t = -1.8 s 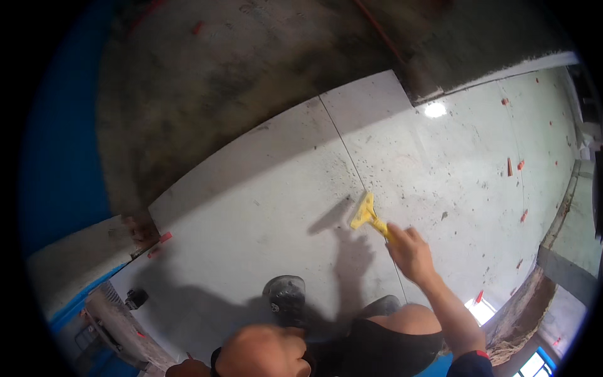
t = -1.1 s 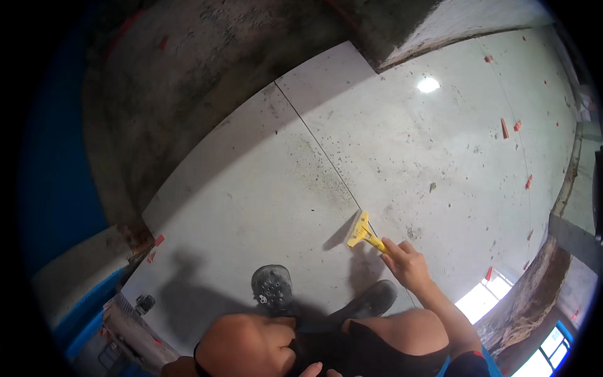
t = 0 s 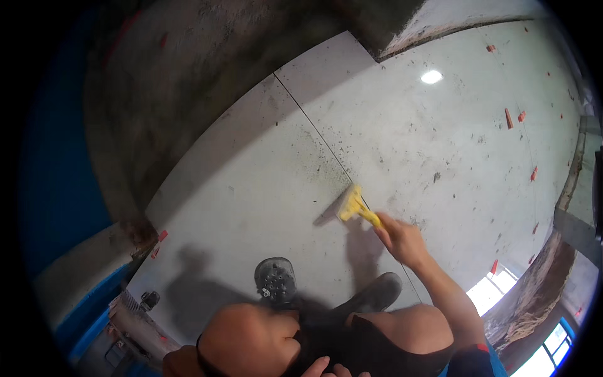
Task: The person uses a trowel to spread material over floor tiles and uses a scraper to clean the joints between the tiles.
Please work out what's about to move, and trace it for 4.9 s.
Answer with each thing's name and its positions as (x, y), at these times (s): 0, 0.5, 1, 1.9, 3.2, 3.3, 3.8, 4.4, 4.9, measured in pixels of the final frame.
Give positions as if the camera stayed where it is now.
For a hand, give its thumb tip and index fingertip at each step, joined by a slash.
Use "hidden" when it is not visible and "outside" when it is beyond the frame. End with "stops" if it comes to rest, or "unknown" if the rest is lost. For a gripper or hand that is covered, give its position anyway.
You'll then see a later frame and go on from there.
yellow scraper: (357, 207) (343, 179) (352, 198) (305, 115) (289, 125) (280, 115) (421, 244) (417, 319) (407, 315)
left hand: outside/(348, 373) outside outside outside/(332, 373) (278, 347)/(295, 332) (280, 342)/(297, 325) (326, 311)/(342, 280) (437, 197)/(445, 182) (432, 171)/(458, 149)
right hand: (376, 228)/(375, 213) (373, 205)/(372, 191) (377, 212)/(373, 199) (328, 134)/(329, 125) (299, 135)/(305, 133) (296, 128)/(303, 125) (411, 266)/(414, 266) (413, 322)/(410, 314) (406, 319)/(395, 315)

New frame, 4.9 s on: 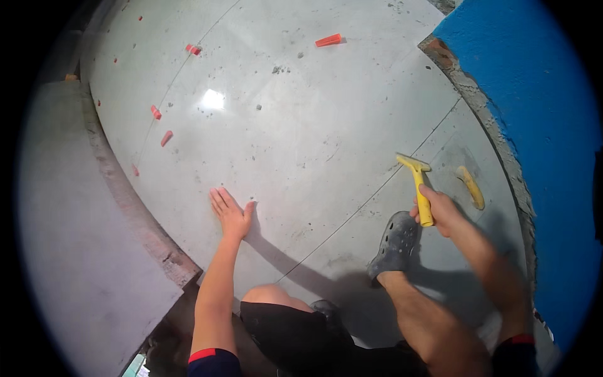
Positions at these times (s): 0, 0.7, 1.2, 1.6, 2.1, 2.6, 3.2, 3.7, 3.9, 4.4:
yellow scraper: (418, 181) (382, 202) (403, 176) (430, 151) (430, 149) (448, 126) (405, 143) (417, 136) (403, 146) (426, 125)
right hand: (421, 187)/(415, 200) (374, 209)/(367, 212) (389, 176)/(385, 179) (413, 143)/(409, 147) (420, 141)/(409, 149) (432, 126)/(424, 130) (392, 171)/(411, 157) (402, 158)/(418, 146) (396, 163)/(411, 150) (415, 144)/(426, 139)

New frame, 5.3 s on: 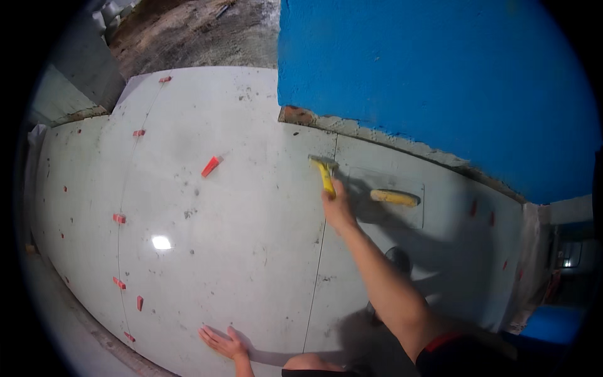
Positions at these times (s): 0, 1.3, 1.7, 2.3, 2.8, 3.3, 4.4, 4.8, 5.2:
yellow scraper: (325, 172) (383, 193) (281, 203) (157, 216) (117, 260) (114, 253) (135, 313) (119, 283) (99, 294)
flat trowel with yellow handle: (394, 198) hidden (294, 214) (173, 249) (196, 246) (153, 149) (163, 115) (158, 157) (160, 145)
left hand: (228, 331)/(205, 329) (235, 332)/(212, 328) (190, 371)/(192, 374) (181, 310)/(186, 309) (125, 255)/(135, 252) (120, 246)/(127, 248) (139, 302)/(142, 299) (126, 278)/(132, 277) (109, 287)/(115, 291)
right hand: (324, 192)/(332, 181) (401, 206)/(403, 196) (307, 217)/(306, 204) (183, 241)/(185, 228) (212, 256)/(207, 241) (163, 157)/(165, 151) (165, 124)/(175, 117) (167, 162)/(174, 152) (173, 150)/(171, 142)

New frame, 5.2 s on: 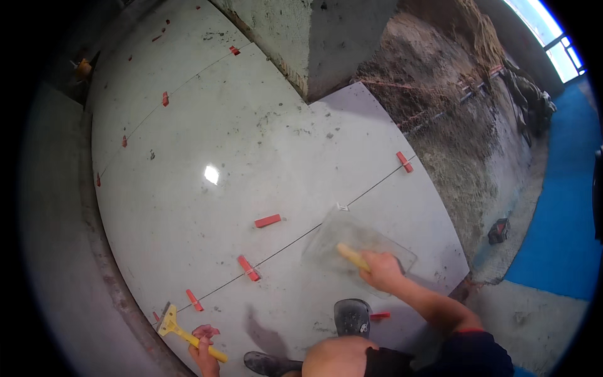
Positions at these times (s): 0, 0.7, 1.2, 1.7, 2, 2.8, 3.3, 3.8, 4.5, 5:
yellow scraper: (182, 333) (195, 326) (190, 324) (190, 327) (197, 326) (165, 359) (169, 351) (144, 352) outside outside
flat trowel with yellow handle: (358, 258) (363, 253) (389, 236) (440, 188) (391, 244) (291, 266) (308, 270) (241, 315) (221, 317) (198, 321)
red tile leveling wedge: (194, 301) (194, 301) (194, 301) (194, 301) (194, 301) (194, 301) (194, 301) (194, 301) (156, 336) (150, 345)
red tile leveling wedge: (404, 162) (404, 162) (404, 162) (469, 145) hidden hidden hidden hidden hidden hidden
left hand: (206, 339)/(211, 343) (216, 336)/(220, 341) (212, 333)/(213, 327) (216, 335)/(218, 327) (218, 335)/(219, 325) (182, 357)/(192, 360) (187, 351)/(193, 352) (157, 347)/(159, 347) outside outside
right hand: (362, 267)/(364, 254) (370, 267)/(369, 250) (391, 245)/(395, 234) (431, 195)/(437, 193) (387, 255)/(387, 239) (298, 277)/(282, 264) (317, 282)/(299, 269) (248, 323)/(230, 313) (227, 323)/(212, 315) (199, 325)/(191, 319)

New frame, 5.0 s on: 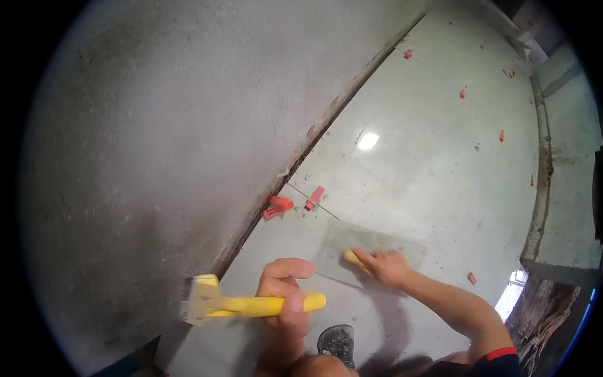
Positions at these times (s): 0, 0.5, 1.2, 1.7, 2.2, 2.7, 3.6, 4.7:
yellow scraper: (237, 305) (212, 327) (327, 259) (392, 237) (343, 219) (346, 220) (364, 201) (454, 329)
flat trowel with yellow handle: (363, 260) (314, 220) (386, 301) (373, 302) (373, 302) (373, 302) (373, 302) (380, 302)
red tile leveling wedge: (315, 198) (286, 185) (299, 203) (299, 203) hidden hidden hidden hidden
red tile leveling wedge: (281, 202) (281, 202) (281, 202) (281, 202) (269, 195) (287, 200) stops
red tile leveling wedge: (272, 213) (272, 213) (272, 213) (272, 213) (256, 228) (248, 244) stops
left hand: (295, 301)/(300, 292) (272, 310)/(276, 304) (353, 273)/(358, 273) (340, 233)/(334, 216) (302, 224)/(291, 207) (297, 241)/(280, 229) (295, 239)/(280, 229) (380, 303)/(387, 288)
right hand: (367, 267)/(360, 250) (308, 231)/(318, 224) (391, 317)/(390, 297) (417, 267)/(408, 253) (361, 247)/(359, 229) (366, 247)/(361, 231) (380, 224)/(381, 207) (450, 337)/(443, 339)

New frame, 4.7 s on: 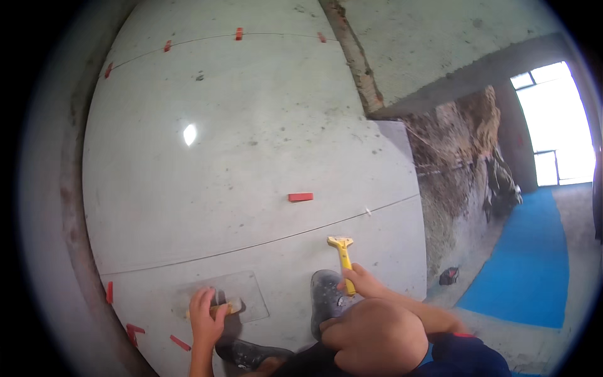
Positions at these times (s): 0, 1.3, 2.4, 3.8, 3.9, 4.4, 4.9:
yellow scraper: (344, 257) (366, 240) (355, 211) (411, 221) (397, 229) (388, 201) (405, 206)
flat trowel with yellow handle: (220, 308) (208, 312) (213, 311) (163, 261) (136, 249) (107, 222) (123, 98)
left hand: (222, 308)/(212, 293) (223, 310)/(216, 310) (222, 313)/(214, 307) (156, 272)/(143, 261) (137, 262)/(125, 261) (112, 207)/(111, 218) (124, 81)/(120, 91)
right hand: (344, 270)/(344, 274) (358, 248)/(353, 251) (342, 212)/(335, 215) (406, 224)/(403, 231) (393, 234)/(391, 241) (398, 214)/(400, 220) (418, 221)/(416, 223)

